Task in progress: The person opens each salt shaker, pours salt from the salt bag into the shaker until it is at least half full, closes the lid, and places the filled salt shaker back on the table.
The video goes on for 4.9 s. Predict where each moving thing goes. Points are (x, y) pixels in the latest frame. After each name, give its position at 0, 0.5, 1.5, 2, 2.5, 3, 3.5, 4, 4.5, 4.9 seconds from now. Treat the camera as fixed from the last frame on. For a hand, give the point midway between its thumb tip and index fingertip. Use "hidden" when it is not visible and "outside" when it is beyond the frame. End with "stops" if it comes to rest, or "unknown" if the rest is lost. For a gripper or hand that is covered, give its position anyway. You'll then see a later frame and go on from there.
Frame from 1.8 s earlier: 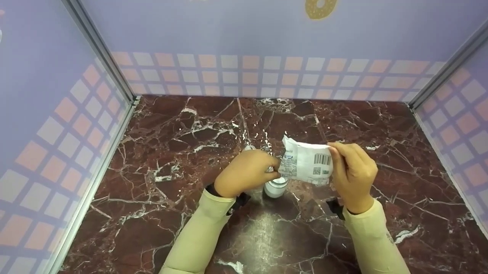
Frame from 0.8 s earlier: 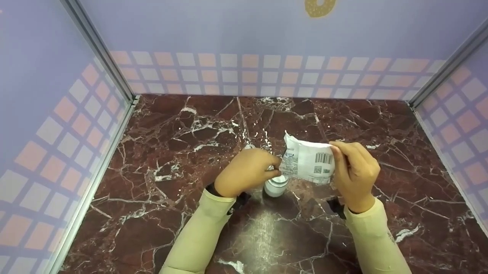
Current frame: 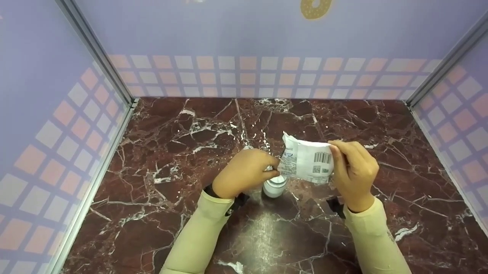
white plastic salt bag: (307, 160) (301, 162) (299, 163) (299, 162) (300, 163) (301, 162) (304, 160) (311, 158) (324, 164) (335, 177)
left hand: (274, 171) (270, 171) (265, 174) (267, 172) (267, 174) (268, 173) (268, 172) (274, 169) (288, 164) (313, 165)
right hand: (329, 141) (321, 144) (319, 145) (320, 145) (321, 145) (322, 142) (327, 141) (336, 140) (351, 157) (360, 173)

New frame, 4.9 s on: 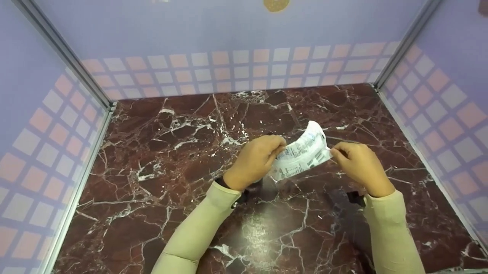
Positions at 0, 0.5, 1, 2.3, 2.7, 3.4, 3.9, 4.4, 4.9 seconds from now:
white plastic salt bag: (301, 154) (300, 189) (303, 186) (333, 151) (336, 149) (338, 148) (342, 147) stops
left hand: (282, 146) (302, 168) (287, 168) (256, 161) stops
right hand: (327, 150) (308, 170) (304, 173) (327, 139) (337, 135) (343, 132) (285, 135) (262, 136) (262, 138)

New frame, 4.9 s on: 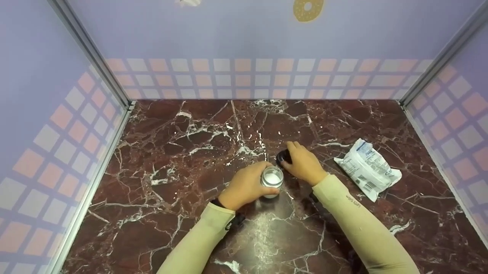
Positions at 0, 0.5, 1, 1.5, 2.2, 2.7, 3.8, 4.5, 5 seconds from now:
glass salt shaker: (271, 181) (271, 181) (271, 190) (270, 192) stops
black shaker lid: (284, 157) (288, 152) (273, 172) (272, 174) stops
right hand: (280, 151) (283, 149) (271, 165) (271, 169) (271, 170) (268, 169) (270, 170) stops

